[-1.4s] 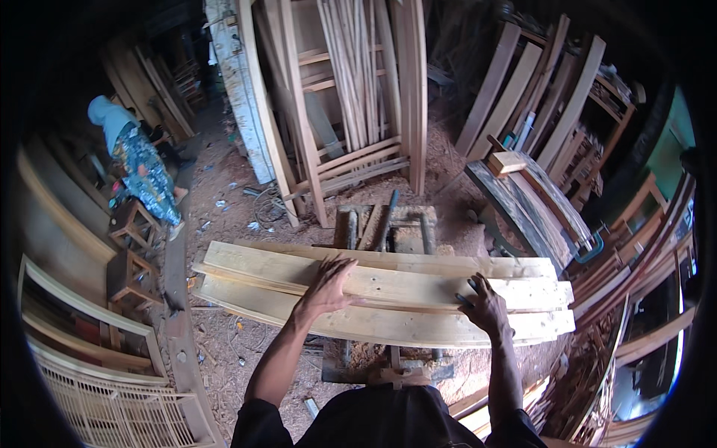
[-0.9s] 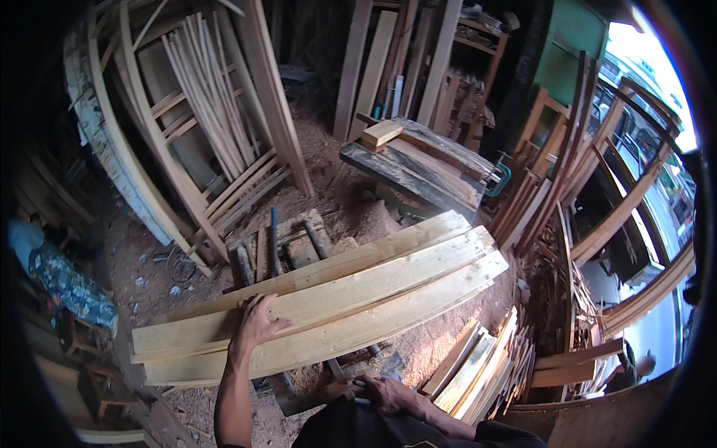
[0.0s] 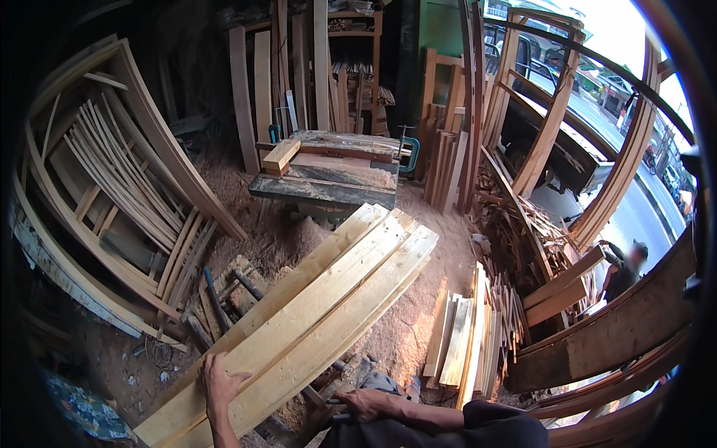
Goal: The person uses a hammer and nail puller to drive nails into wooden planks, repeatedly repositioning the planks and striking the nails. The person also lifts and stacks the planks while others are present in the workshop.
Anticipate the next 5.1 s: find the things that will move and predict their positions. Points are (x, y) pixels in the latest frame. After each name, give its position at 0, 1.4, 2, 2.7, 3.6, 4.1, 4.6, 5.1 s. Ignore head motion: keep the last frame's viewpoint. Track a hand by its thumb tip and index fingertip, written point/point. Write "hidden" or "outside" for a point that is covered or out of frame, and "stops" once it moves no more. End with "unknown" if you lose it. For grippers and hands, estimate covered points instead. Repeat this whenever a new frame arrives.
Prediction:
metal pincers with dark grips: (339, 408) (353, 411) (357, 414) (352, 392) (383, 376) (466, 376) outside outside
pale wooden plank: (297, 317) (301, 356) (294, 373) (276, 393) (291, 403) (407, 376) (428, 372) (496, 351)
left hand: (249, 377)/(223, 355) (262, 400)/(256, 393) (283, 408)/(275, 401) (266, 430)/(248, 430) (270, 445)/(248, 425) (390, 445)/(361, 422) (440, 393)/(427, 372) (512, 361)/(494, 340)
right hand: (342, 419)/(335, 399) (364, 424)/(342, 400) (362, 422)/(343, 401) (356, 409)/(334, 389) (375, 392)/(363, 371) (454, 374)/(466, 357) outside/(488, 446) outside

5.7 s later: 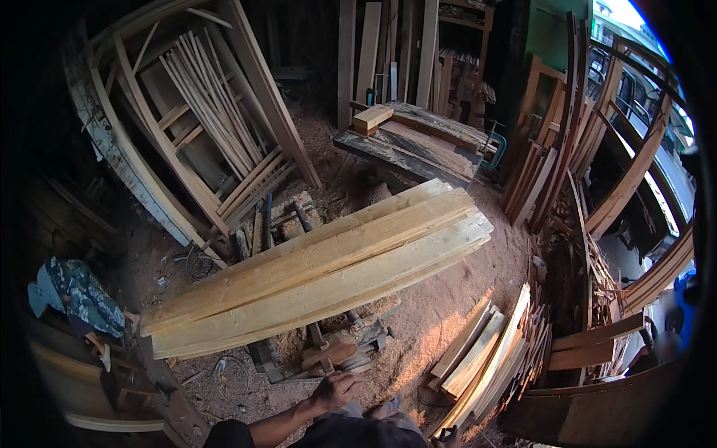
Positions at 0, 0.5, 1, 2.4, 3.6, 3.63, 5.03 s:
metal pincers with dark grips: (446, 435) (424, 410) (399, 378) (198, 238) (204, 258) (203, 258) (203, 266)
yellowish wooden plank with nail holes: (319, 260) (319, 260) (250, 284) (248, 285) stops
left hand: (358, 385)/(363, 381) (253, 344)/(250, 337) (225, 302)/(221, 294) (224, 290)/(217, 278) (222, 290)/(215, 280) (222, 290)/(215, 280) (230, 290)/(222, 270)
right hand: (436, 428)/(453, 418) (396, 398)/(407, 376) (383, 378)/(399, 356) (216, 240)/(187, 207) (203, 257)/(188, 228) (200, 258)/(187, 230) (220, 263)/(187, 236)

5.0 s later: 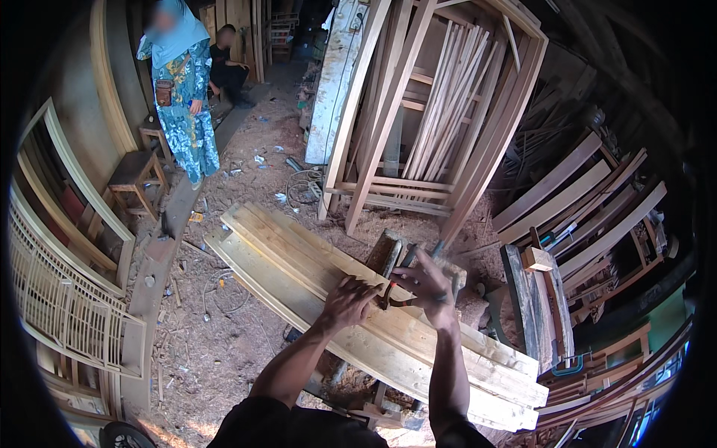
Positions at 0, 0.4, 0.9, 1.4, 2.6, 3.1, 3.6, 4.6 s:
yellowish wooden plank with nail holes: (383, 316) (378, 311) (381, 315) (375, 305) (383, 316) (377, 312) (370, 301) (364, 300)
left hand: (366, 300)/(382, 283) (400, 319)/(389, 280) (393, 301)/(387, 287) (390, 310)/(387, 294) (398, 320)/(383, 274) (399, 315)/(378, 279) (397, 305)/(380, 279) (398, 307)/(382, 275)
right hand: (415, 304)/(418, 250) (428, 286)/(422, 254) (423, 290)/(433, 267) (432, 276)/(437, 257) (417, 284)/(426, 240) (425, 300)/(428, 242) (427, 296)/(423, 249) (423, 289)/(432, 259)

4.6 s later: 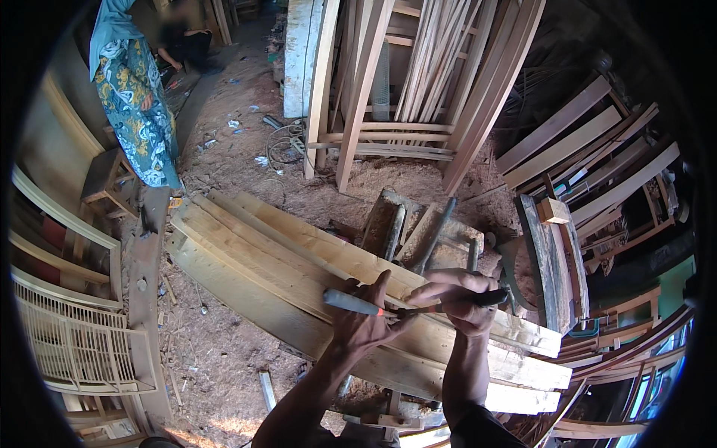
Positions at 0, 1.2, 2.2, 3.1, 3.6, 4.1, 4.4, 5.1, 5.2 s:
metal pincers with dark grips: (401, 309) (412, 286) (423, 285) (404, 288) (417, 290) (416, 293) (394, 294) (374, 348) (379, 351)
yellowish wooden plank with nail holes: (364, 308) (386, 320) (388, 324) (388, 325) (388, 325) (388, 325) (388, 325) (398, 327) (397, 329)
left hand: (410, 312)/(385, 273) (398, 289)/(390, 283) (392, 289)/(393, 287) (348, 265)/(375, 257) (393, 296)/(390, 295) (398, 305)/(393, 296) (387, 304)/(384, 287) (356, 264)/(372, 252) (357, 268)/(372, 255)
right hand: (449, 309)/(466, 276) (435, 315)/(435, 220) (434, 293)/(424, 254) (429, 310)/(394, 253) (451, 319)/(452, 233) (430, 314)/(396, 275) (400, 312)/(380, 297) (349, 406)/(323, 391) (360, 390)/(332, 372)

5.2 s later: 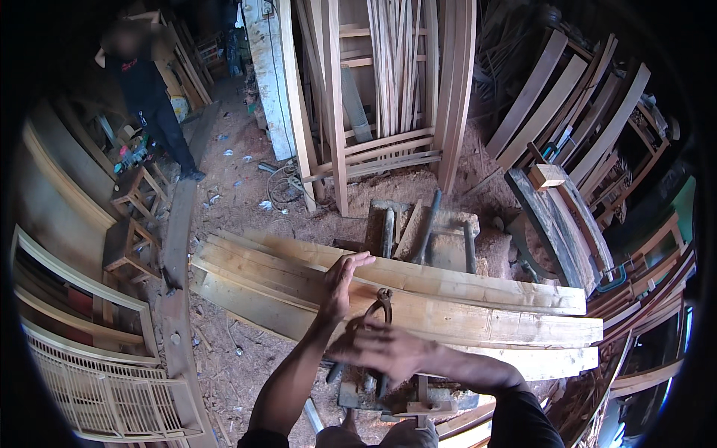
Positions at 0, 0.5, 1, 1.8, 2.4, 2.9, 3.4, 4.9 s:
metal pincers with dark grips: (375, 327) (383, 272) (400, 272) (427, 290) (522, 325) (491, 420) (479, 435) (495, 421)
yellowish wooden plank with nail holes: (398, 311) (392, 311) (392, 311) (406, 313) (433, 317) (434, 319) (434, 319) (412, 311)
left hand: (348, 263)/(363, 252) (368, 269)/(375, 265) (385, 285)/(386, 282) (356, 265)/(368, 271) (392, 286)/(389, 287) (435, 414)/(434, 413) (379, 395)/(379, 389) (234, 232)/(219, 238)
right hand: (369, 370)/(333, 348) (414, 273)/(404, 211) (398, 284)/(380, 239) (435, 289)/(434, 273) (559, 338)/(578, 307) (518, 429)/(543, 391) (485, 435)/(504, 391) (514, 397)/(520, 386)

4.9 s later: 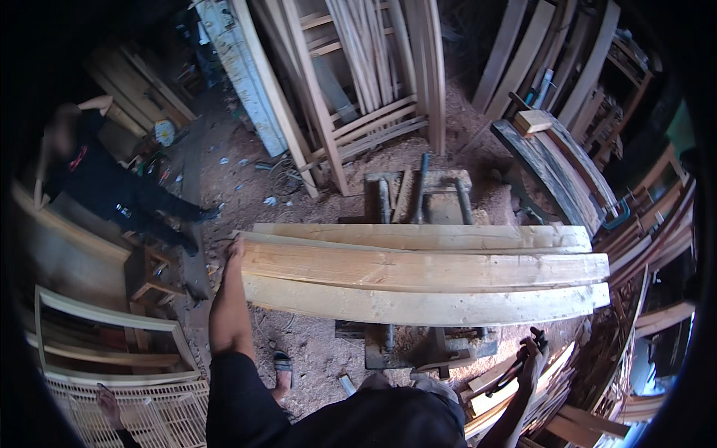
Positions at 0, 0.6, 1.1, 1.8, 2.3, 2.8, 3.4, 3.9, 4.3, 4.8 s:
metal pincers with dark grips: (515, 365) (513, 364) (519, 355) (511, 351) (523, 379) (535, 397) (545, 400) (537, 447) outside (501, 444)
yellowish wooden plank with nail holes: (420, 270) (433, 302) (485, 310) (489, 335) (483, 373) (474, 406) (472, 423) (541, 414) (531, 435) (553, 415)
left hand: (244, 231)/(233, 240) (195, 265)/(195, 265) (189, 275)/(192, 278) (209, 310)/(210, 305) (226, 350)/(221, 337) (235, 376)/(247, 358) (282, 426)/(295, 411) (461, 432)/(466, 420) outside (559, 442)/(571, 439)
right hand: (529, 339)/(533, 327) (535, 333)/(536, 320) (540, 313)/(531, 324) (543, 326)/(542, 329) (558, 358)/(557, 365) (567, 381)/(563, 377) (554, 390)/(551, 385) (555, 441)/(560, 437) outside (501, 435)/(506, 427)

